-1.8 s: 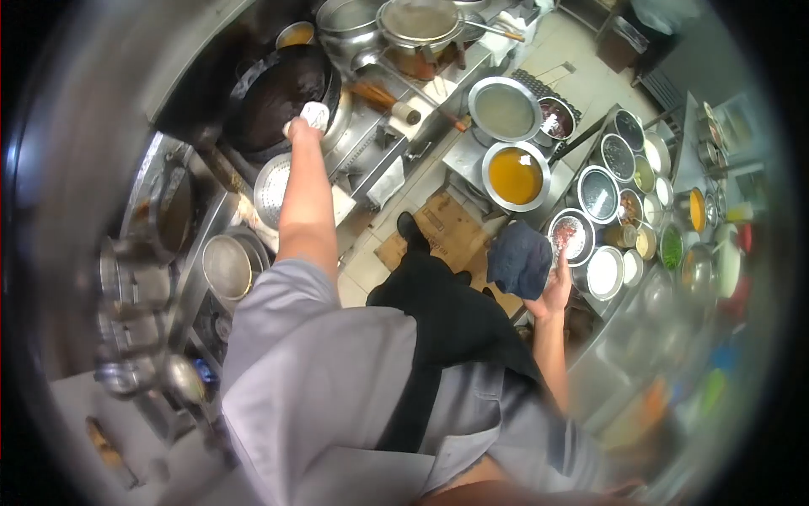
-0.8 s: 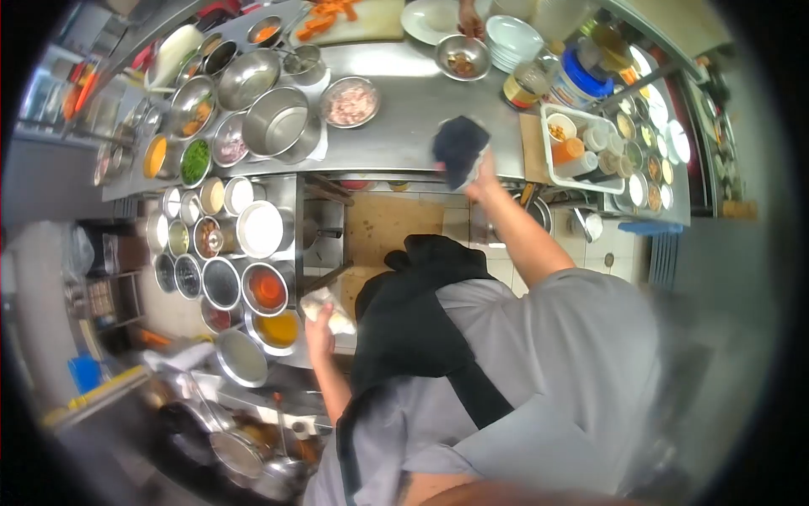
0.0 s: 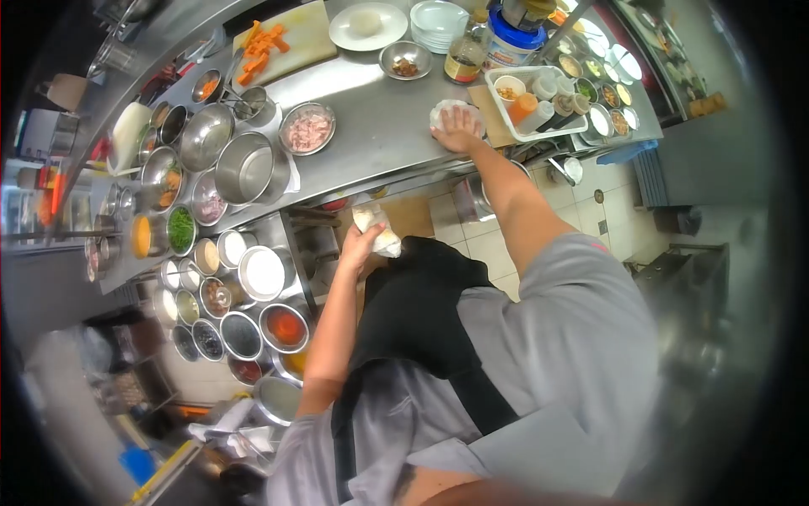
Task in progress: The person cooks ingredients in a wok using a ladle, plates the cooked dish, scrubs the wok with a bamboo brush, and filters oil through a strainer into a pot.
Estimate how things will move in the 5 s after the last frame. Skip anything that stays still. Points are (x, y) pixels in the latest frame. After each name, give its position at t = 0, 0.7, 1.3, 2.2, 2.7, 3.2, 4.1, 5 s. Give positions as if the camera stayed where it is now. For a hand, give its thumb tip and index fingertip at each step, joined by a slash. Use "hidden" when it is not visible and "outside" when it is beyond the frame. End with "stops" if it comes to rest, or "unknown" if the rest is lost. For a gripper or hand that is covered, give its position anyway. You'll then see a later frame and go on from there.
rolled white cloth: (377, 230) (421, 141) (442, 110) (441, 114) (428, 123) (422, 125) hidden hidden
dark blue and white cloth: (455, 120) (455, 117) (463, 120) (468, 120) (462, 125) (468, 120) (290, 449) (274, 468)
long-handled mesh strainer stack: (307, 494) (307, 494) (307, 494) (307, 494) (307, 494) (307, 494) (307, 494) outside
left hand: (382, 223)/(380, 217) (426, 134)/(420, 127) (455, 113)/(435, 120) (451, 115)/(438, 119) (435, 123)/(419, 123) (439, 139)/(409, 133) (346, 478)/(337, 461) outside/(349, 505)
right hand: (432, 131)/(445, 110) (453, 112)/(454, 105) (452, 118)/(455, 107) (460, 120)/(456, 108) (471, 118)/(472, 116) (469, 115)/(471, 111) (258, 437)/(270, 456) (262, 472)/(270, 469)

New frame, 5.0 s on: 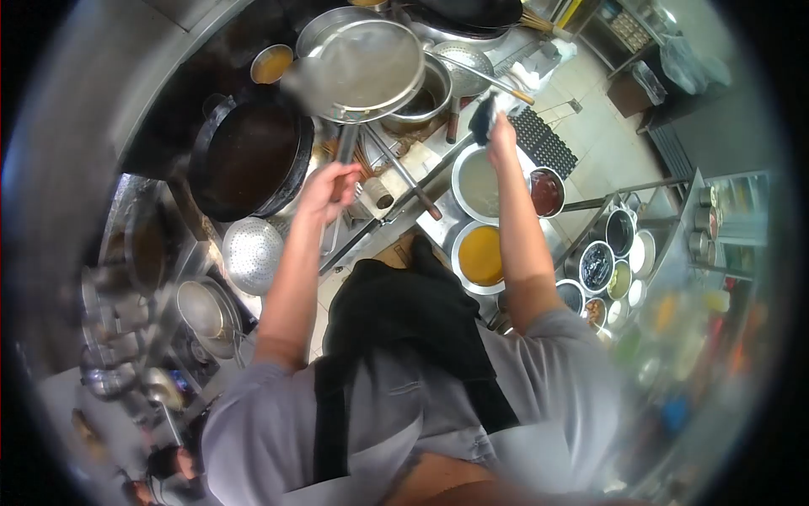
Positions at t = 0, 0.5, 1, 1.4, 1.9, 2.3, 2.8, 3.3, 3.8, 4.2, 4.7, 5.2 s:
dark blue and white cloth: (484, 119) (445, 89) (432, 60) (347, 24) (238, 50) (210, 69) (199, 75) (197, 74) (190, 76) (193, 74) (208, 56) (355, 29)
long-handled mesh strainer stack: (364, 70) (229, 132) (217, 164) (230, 154) (234, 150) (235, 153) (238, 156) (241, 155) (240, 155) (241, 153) (237, 152) (223, 158)
steel oil pot: (418, 100) (409, 94) (403, 75) (357, 52) (294, 65) (278, 73) (270, 73) (268, 69) (265, 68) (266, 67) (271, 63) (347, 49)
left hand: (349, 165)/(356, 170) (254, 243)/(261, 239) (243, 256)/(250, 253) (252, 235)/(257, 236) (253, 228)/(256, 231) (251, 229)/(254, 233) (254, 231)/(258, 234) (257, 230)/(261, 232) (258, 228)/(260, 232) (258, 227)/(261, 230) (256, 228)/(260, 230) (245, 238)/(250, 238)
right hand: (501, 109)/(487, 109) (442, 86)/(451, 94) (430, 59)/(436, 56) (348, 24)/(358, 17) (251, 57)/(256, 46) (219, 70)/(224, 66) (208, 73)/(213, 71) (205, 71)/(201, 72) (198, 76)/(204, 73) (200, 73)/(203, 71) (219, 56)/(222, 52) (356, 29)/(369, 28)

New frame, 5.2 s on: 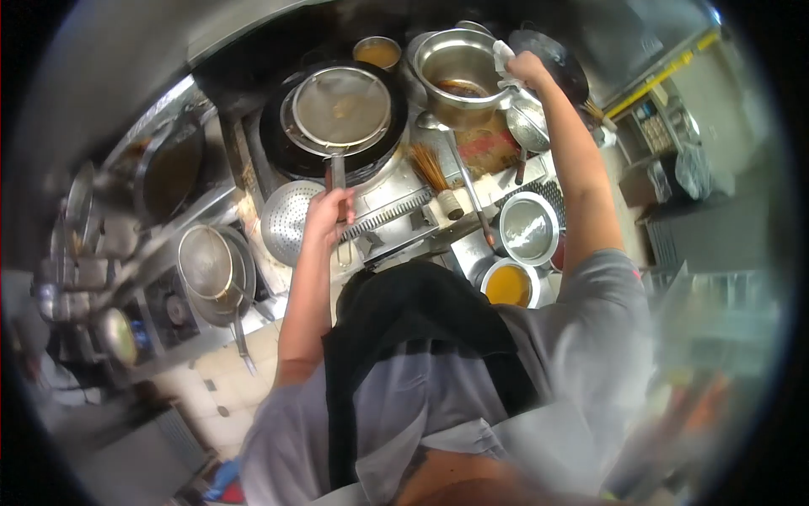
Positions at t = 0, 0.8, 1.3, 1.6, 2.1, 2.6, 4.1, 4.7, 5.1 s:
dark blue and white cloth: (504, 63) (546, 111) (548, 109) (560, 114) (562, 113) (561, 111) (557, 101) stops
long-handled mesh strainer stack: (340, 108) (362, 106) (360, 113) (358, 111) (363, 108) (367, 105) (369, 103) stops
steel oil pot: (460, 72) (511, 97) (513, 98) (522, 107) stops
right hand: (508, 65)/(513, 68) (547, 113)/(545, 117) (547, 110)/(544, 115) (554, 114)/(552, 118) (559, 109)/(556, 112) (557, 110)/(555, 112) (559, 107)/(563, 110) stops

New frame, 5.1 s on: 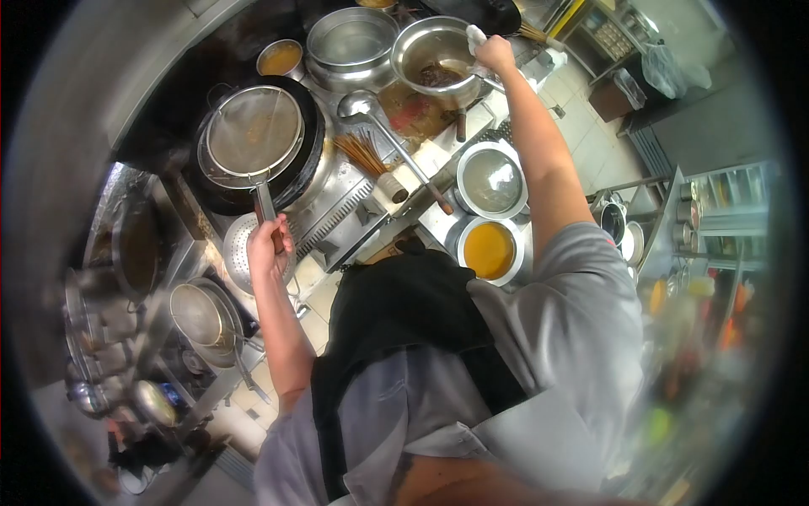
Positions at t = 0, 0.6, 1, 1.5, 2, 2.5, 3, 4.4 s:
dark blue and white cloth: (477, 43) (484, 63) (488, 55) (489, 59) (485, 58) (471, 44) (454, 29) (392, 82)
long-handled mesh strainer stack: (254, 132) (255, 132) (258, 131) (253, 134) (246, 137) (243, 139) (246, 145) (244, 153)
steel oil pot: (437, 59) (441, 66) (446, 57) (448, 60) (444, 62) (430, 50) (432, 61) (411, 106)
right hand: (479, 47)/(487, 47) (487, 61)/(490, 67) (490, 55)/(497, 58) (490, 60)/(496, 59) (486, 57)/(495, 60) (473, 44)/(482, 47) (463, 41)/(469, 41) (410, 86)/(413, 82)

